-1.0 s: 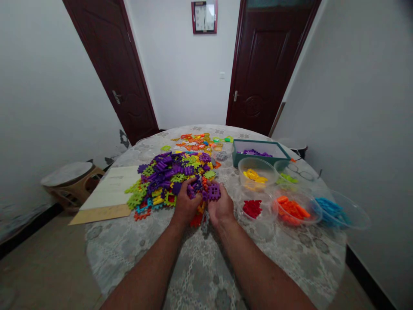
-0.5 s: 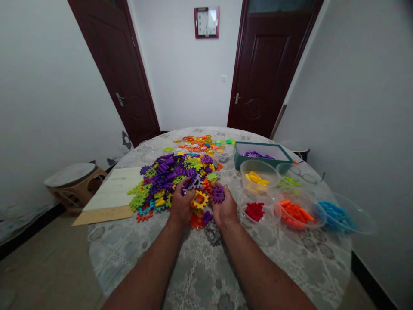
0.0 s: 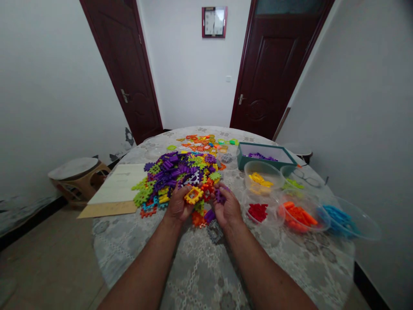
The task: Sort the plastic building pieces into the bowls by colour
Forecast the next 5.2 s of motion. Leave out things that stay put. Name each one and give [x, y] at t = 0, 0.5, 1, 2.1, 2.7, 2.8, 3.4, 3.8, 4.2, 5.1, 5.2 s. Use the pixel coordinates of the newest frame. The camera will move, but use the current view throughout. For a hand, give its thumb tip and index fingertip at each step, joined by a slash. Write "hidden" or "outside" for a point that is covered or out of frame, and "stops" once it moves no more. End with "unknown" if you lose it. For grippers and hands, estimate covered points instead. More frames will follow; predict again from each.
yellow square frame piece: [205, 217] [206, 239] [206, 239] [206, 239] [206, 239] [206, 239] [206, 239] [207, 237] [214, 244] [250, 179] [250, 179]
purple ridged piece: [210, 215] [210, 215] [210, 215] [210, 215] [217, 214] [223, 211] hidden hidden hidden hidden hidden
right hand: [219, 187]/[222, 184] [213, 190]/[214, 186] [217, 188]/[214, 186] [241, 178]/[237, 171] [218, 220]/[213, 217] [227, 213]/[219, 212] [247, 180]/[242, 175] [209, 245]/[215, 230] [221, 240]/[220, 241] [219, 237]/[215, 223] [216, 245]/[213, 232]

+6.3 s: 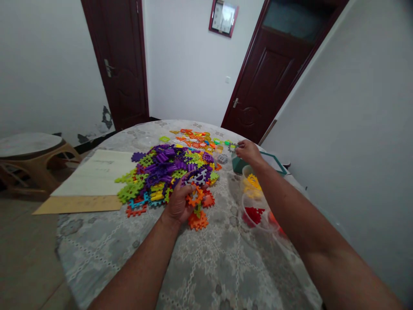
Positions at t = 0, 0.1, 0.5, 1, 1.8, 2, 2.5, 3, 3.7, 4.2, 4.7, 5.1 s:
grey square frame piece: [233, 148] [226, 159] [226, 159] [226, 159] [226, 159] [226, 159] [226, 159] [226, 159] hidden hidden hidden hidden
orange square frame piece: [195, 196] [194, 197] [196, 198] [202, 208] [203, 205] [204, 205] [205, 208] stops
purple gear piece: hidden hidden hidden [221, 192] [237, 192] [259, 156] hidden hidden hidden hidden hidden hidden
pale grey frame piece: [201, 177] [200, 177] [202, 178] [209, 192] [209, 192] [210, 191] [211, 194] [227, 175] hidden hidden hidden hidden
dark purple frame piece: hidden hidden hidden [205, 185] [205, 184] [206, 184] [207, 187] [207, 187] [207, 187] [218, 185] hidden hidden
left hand: [198, 188]/[196, 179] [198, 188]/[197, 180] [199, 189]/[199, 182] [206, 201]/[212, 182] [208, 197]/[212, 189] [208, 198]/[212, 186] [211, 200]/[212, 183] [211, 200]/[212, 184] [210, 200]/[212, 183] [212, 201]/[215, 188] [210, 201]/[214, 182] [210, 201]/[215, 183]
right hand: [237, 151]/[235, 149] [236, 152]/[233, 149] [227, 167]/[223, 165] [224, 186]/[220, 183] [242, 188]/[236, 184] [265, 160]/[263, 152] [218, 193]/[215, 190] [232, 172]/[232, 172] [217, 184]/[211, 181] [224, 180]/[221, 183] unknown

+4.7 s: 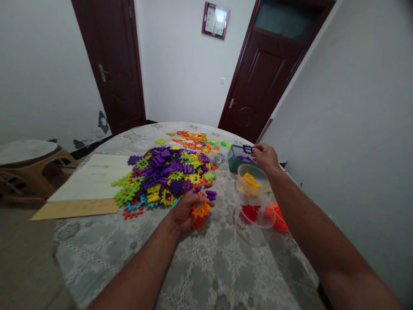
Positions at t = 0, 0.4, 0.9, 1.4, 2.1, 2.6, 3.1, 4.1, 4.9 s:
orange square frame piece: [201, 208] [201, 208] [201, 209] [202, 208] [202, 212] [201, 211] [202, 215] [198, 203] [206, 201]
purple ridged piece: [210, 195] [211, 194] [223, 190] hidden hidden hidden hidden hidden hidden
small grey piece: hidden hidden hidden hidden [210, 193] [224, 152] hidden hidden hidden
small purple piece: [197, 190] [197, 190] [196, 191] [197, 192] [198, 193] [198, 193] [200, 194] [248, 157] hidden
left hand: [205, 200]/[209, 182] [205, 200]/[210, 183] [207, 200]/[209, 183] [207, 202]/[211, 185] [207, 203]/[212, 189] [206, 203]/[212, 188] [208, 207]/[214, 196] [203, 191]/[206, 185] [201, 194]/[205, 183]

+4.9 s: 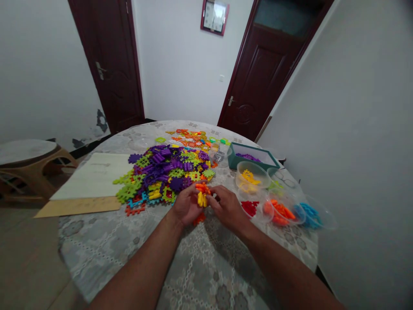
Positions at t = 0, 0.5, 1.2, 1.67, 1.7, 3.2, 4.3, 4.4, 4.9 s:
orange square frame piece: [206, 197] [247, 183] hidden hidden hidden hidden hidden hidden hidden
orange ridged piece: [201, 188] [204, 185] [213, 191] [216, 205] [215, 206] hidden hidden hidden hidden
yellow ridged piece: [201, 200] [203, 199] [205, 203] [208, 215] [207, 216] [233, 202] hidden hidden hidden
heap of mixed plastic pieces: [165, 171] [165, 171] [165, 171] [165, 171] [165, 171] [165, 171] [165, 171] [173, 172] [174, 171]
left hand: [201, 191]/[205, 180] [209, 191]/[210, 179] [212, 188]/[214, 193] [219, 203]/[215, 214] [220, 204]/[216, 215] [218, 197]/[216, 196] [178, 194]/[176, 184] [163, 198]/[153, 183] [164, 202]/[149, 185]
right hand: [209, 197]/[205, 196] [254, 185]/[250, 184] [298, 201]/[295, 193] [215, 220]/[213, 196] [214, 220]/[212, 197] [233, 208]/[231, 196] [197, 210]/[201, 195] [193, 214]/[200, 196] [192, 221]/[199, 200]

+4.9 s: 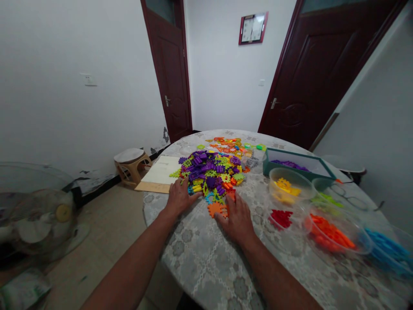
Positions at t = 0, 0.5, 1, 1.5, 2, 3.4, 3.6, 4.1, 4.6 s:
orange gear piece: [216, 208] [216, 208] [216, 208] [222, 213] [226, 210] [224, 210] [224, 211] [229, 213] [230, 217]
left hand: [199, 193]/[189, 179] [214, 210]/[209, 192] [227, 213]/[224, 189] [228, 213]/[228, 194] [230, 211]/[230, 197] [222, 208]/[231, 199] [223, 208]/[231, 198] [224, 206]/[232, 198] [222, 200]/[230, 193]
right hand: [219, 213]/[227, 196] [224, 211]/[228, 198] [232, 202]/[236, 192] [233, 205]/[229, 199] [233, 199]/[231, 193] [230, 206]/[232, 195] [230, 207]/[229, 196] [229, 202]/[230, 195] [228, 207]/[230, 200]

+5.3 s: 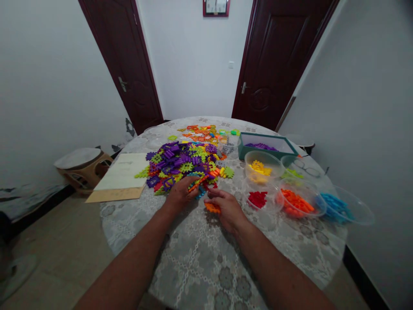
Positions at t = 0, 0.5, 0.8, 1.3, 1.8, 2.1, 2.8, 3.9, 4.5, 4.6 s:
orange gear piece: [212, 208] [206, 207] [213, 209] [206, 209] [202, 213] [206, 208] [215, 192] [272, 201] [306, 191] [305, 189]
handful of blue, orange and green pieces: [197, 182] [196, 183] [196, 183] [193, 183] [196, 184] [195, 183] [196, 175] [208, 182] [212, 185] [214, 185]
left hand: [196, 188]/[201, 179] [197, 189]/[201, 181] [195, 188]/[199, 180] [194, 187]/[198, 180] [200, 192]/[200, 181] [199, 188]/[199, 179] [198, 172]/[195, 171] [216, 183]/[211, 175] [219, 187]/[214, 176] [220, 187]/[215, 176]
right hand: [206, 201]/[208, 189] [203, 198]/[203, 187] [208, 198]/[208, 190] [202, 198]/[203, 190] [197, 205]/[194, 190] [205, 201]/[201, 189] [215, 194]/[215, 186] [273, 204]/[274, 196] [319, 206]/[309, 195] [317, 203]/[305, 190]

